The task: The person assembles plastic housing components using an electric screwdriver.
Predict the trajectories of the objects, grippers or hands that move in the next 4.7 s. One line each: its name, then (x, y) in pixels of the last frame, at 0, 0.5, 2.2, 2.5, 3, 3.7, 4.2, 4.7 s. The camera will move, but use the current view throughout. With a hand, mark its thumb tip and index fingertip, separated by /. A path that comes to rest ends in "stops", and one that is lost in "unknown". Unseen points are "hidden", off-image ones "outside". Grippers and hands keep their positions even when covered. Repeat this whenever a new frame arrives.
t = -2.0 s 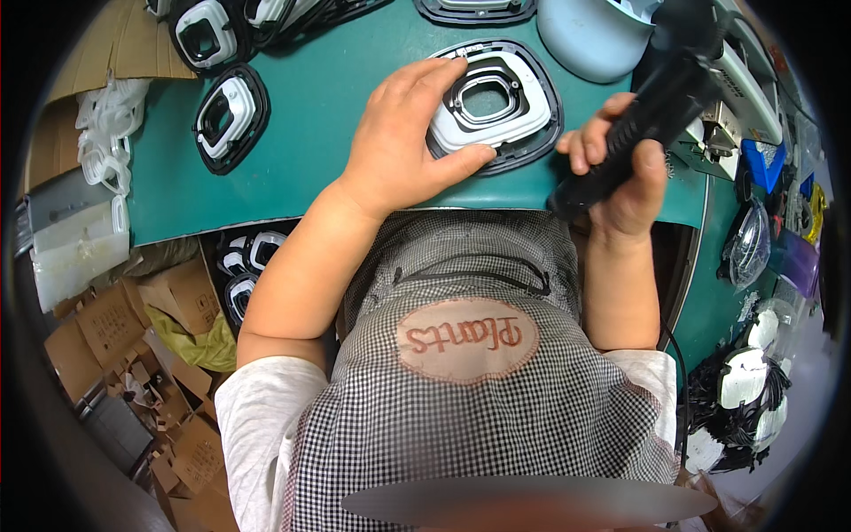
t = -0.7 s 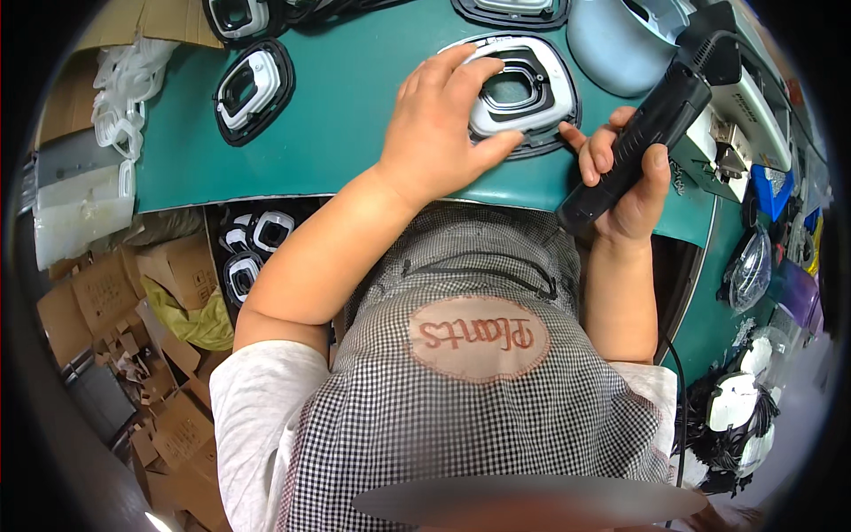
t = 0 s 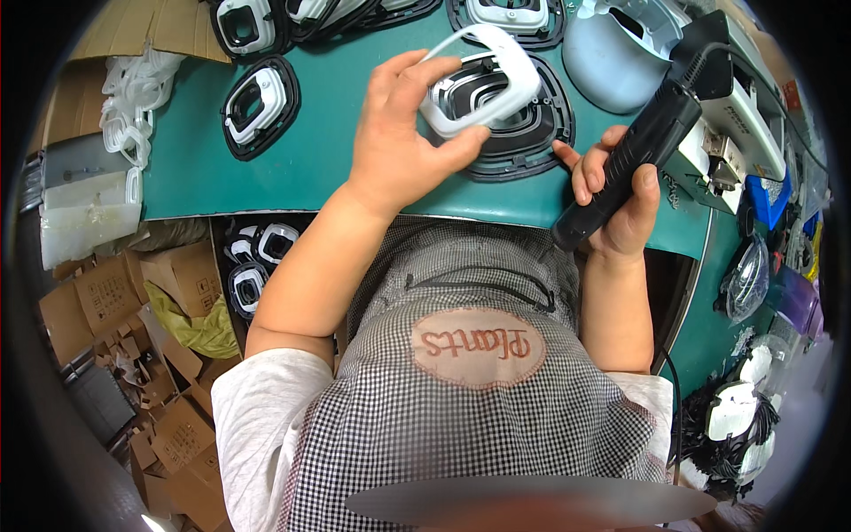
black electric screwdriver: (630, 162) (630, 161) (764, 289) (794, 296) (796, 251) (798, 254) (740, 185) (717, 127)
white plastic square frame: (479, 82) (383, 74) (510, 112) (528, 125) stops
black plastic housing base: (503, 117) (503, 117) (513, 118) (533, 131) stops
left hand: (475, 133)/(454, 69) (389, 113)/(361, 87) (502, 158)/(490, 70) (507, 168)/(513, 85) (508, 169)/(513, 89) (511, 170)/(515, 93) unknown
right hand: (655, 169)/(604, 135) (658, 172)/(606, 135) (767, 393)/(801, 263) unknown

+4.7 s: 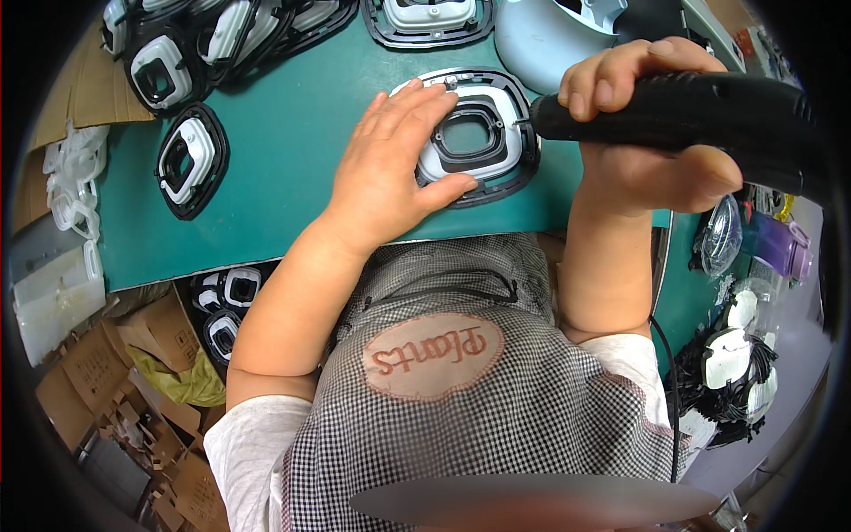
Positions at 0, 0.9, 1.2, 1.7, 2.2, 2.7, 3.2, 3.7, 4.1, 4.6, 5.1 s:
black electric screwdriver: (685, 117) (789, 222) (782, 208) (693, 187) (585, 109) (570, 107) (562, 93) (737, 239) (720, 204) (655, 123) (643, 90)
white plastic square frame: (468, 133) (480, 136) (474, 137) (465, 139) (449, 142) (446, 139) (452, 141) (443, 155) (136, 187) (137, 201) (96, 186)
black plastic housing base: (471, 137) (484, 140) (478, 141) (469, 143) (452, 144) (451, 143) (456, 144) (450, 157) (141, 187) (141, 202) (100, 189)
right hand: (744, 246)/(667, 44) (819, 307)/(812, 196) (820, 266)/(795, 170) (757, 324)/(722, 104) (681, 261)/(536, 16) (666, 266)/(498, 18) (622, 235)/(475, 23) (787, 365)/(803, 176) (778, 301)/(747, 134) (720, 184)/(641, 57) (611, 124)/(600, 54)

